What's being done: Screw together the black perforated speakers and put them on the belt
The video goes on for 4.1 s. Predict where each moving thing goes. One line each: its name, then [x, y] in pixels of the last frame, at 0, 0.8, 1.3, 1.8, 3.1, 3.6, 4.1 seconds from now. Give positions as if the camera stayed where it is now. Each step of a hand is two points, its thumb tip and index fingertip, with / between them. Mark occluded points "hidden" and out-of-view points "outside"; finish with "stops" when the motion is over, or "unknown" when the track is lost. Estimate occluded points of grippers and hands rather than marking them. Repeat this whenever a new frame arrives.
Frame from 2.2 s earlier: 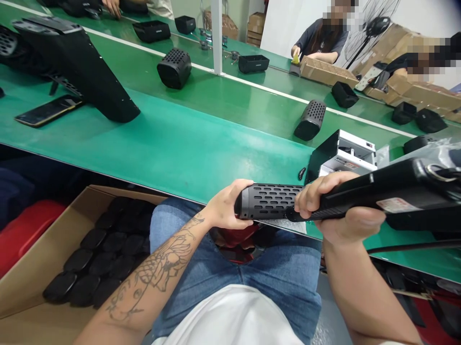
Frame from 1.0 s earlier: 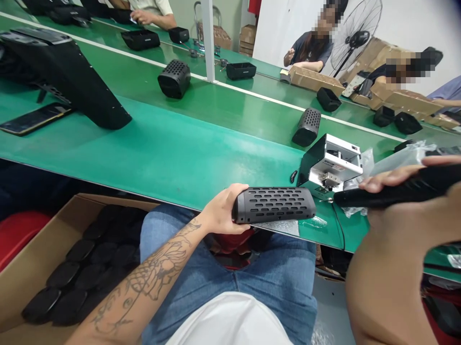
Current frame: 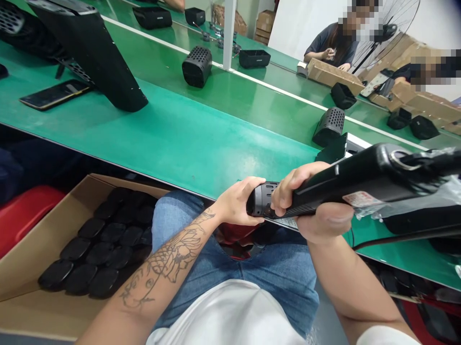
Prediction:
black electric screwdriver: [346, 182] [429, 178] [428, 169] outside [446, 217] [441, 170] hidden
black perforated speaker: [272, 199] [283, 198] [290, 204] [284, 200] [284, 200] [289, 201] [292, 204]
left hand: [262, 220]/[267, 184] [268, 231]/[258, 196] [288, 238]/[316, 236] [296, 221]/[300, 187] [298, 220]/[300, 188] [304, 222]/[307, 189] [292, 181]/[287, 167]
right hand: [341, 220]/[298, 184] outside/[446, 150] [454, 160]/[413, 162] unknown

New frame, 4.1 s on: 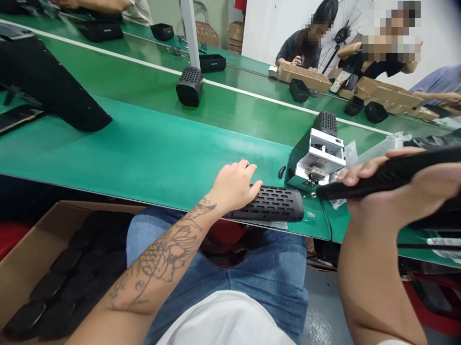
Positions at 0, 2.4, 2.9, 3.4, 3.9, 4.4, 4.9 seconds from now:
black electric screwdriver: hidden hidden [277, 179] [254, 185] [246, 188] [372, 150] [396, 163]
black perforated speaker: [264, 204] [263, 205] [256, 209] [249, 213] [247, 214] [259, 203] [245, 156]

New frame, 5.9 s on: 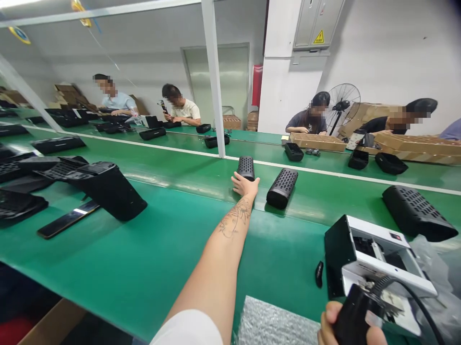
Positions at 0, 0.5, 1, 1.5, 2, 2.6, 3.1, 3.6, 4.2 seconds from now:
black perforated speaker: [246, 170] [250, 214] outside outside outside outside outside outside outside
left hand: [258, 179]/[237, 172] [236, 244]/[222, 212] outside/[256, 327] outside/[257, 326] outside/[258, 327] outside/[259, 321] outside/[257, 322] outside/[258, 323] outside/[258, 327]

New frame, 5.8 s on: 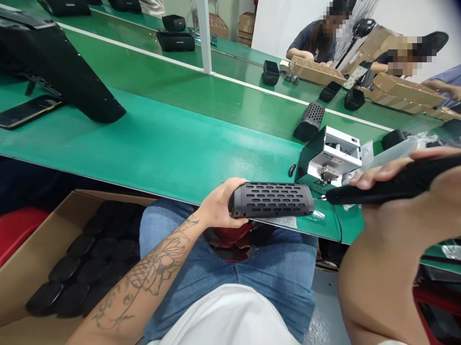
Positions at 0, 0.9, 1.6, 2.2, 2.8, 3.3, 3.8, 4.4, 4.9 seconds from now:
black electric screwdriver: [400, 183] [291, 182] [368, 199] [396, 160] [426, 211] [395, 186] [378, 181] [400, 151] [386, 157]
black perforated speaker: [272, 200] [251, 201] [267, 197] [267, 198] [263, 189] [262, 189] [263, 190] [266, 193] [270, 194]
left hand: [244, 219]/[248, 182] [246, 221]/[248, 184] [251, 224]/[242, 188] [276, 244]/[305, 237] [284, 210]/[280, 176] [284, 210]/[280, 177] [283, 209]/[279, 177] [289, 212]/[281, 179] [269, 187]/[271, 173]
right hand: outside/[422, 159] [259, 213]/[253, 189] unknown

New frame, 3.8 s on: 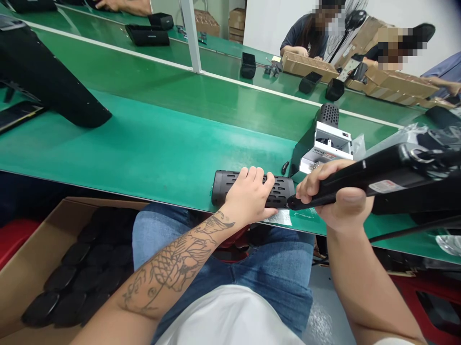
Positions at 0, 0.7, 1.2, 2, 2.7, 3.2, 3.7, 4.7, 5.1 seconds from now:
black electric screwdriver: [360, 178] [387, 144] [370, 152] [319, 176] [304, 174] [379, 146] [392, 175] [249, 175] [254, 179]
black perforated speaker: [254, 190] [258, 193] [261, 194] [248, 196] [251, 197] [259, 197] [258, 198] [232, 209] [230, 211]
left hand: [275, 208]/[270, 176] [281, 211]/[273, 178] [259, 187]/[262, 172] [253, 180]/[248, 182] [253, 180]/[248, 182] [255, 180]/[250, 183] [257, 185]/[255, 176] [247, 192]/[249, 183] [248, 188]/[246, 187]
right hand: [347, 193]/[323, 183] [400, 131]/[374, 138] unknown

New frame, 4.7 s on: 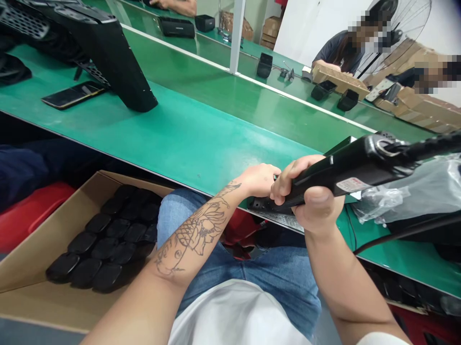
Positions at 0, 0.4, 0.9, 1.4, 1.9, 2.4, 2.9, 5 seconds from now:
black electric screwdriver: [335, 172] [336, 177] [362, 186] [379, 191] [289, 180] [287, 181] [287, 179] hidden
black perforated speaker: [272, 204] [271, 204] [303, 186] [324, 147] [277, 89] [285, 87] [311, 69] [311, 69]
left hand: [277, 192]/[279, 184] [280, 188]/[276, 187] [276, 184]/[277, 171] [246, 202]/[250, 165] [260, 121]/[246, 99] [275, 121]/[264, 97] [272, 168]/[281, 165] [271, 175]/[275, 171]
right hand: [308, 190]/[296, 174] [298, 205]/[290, 186] unknown

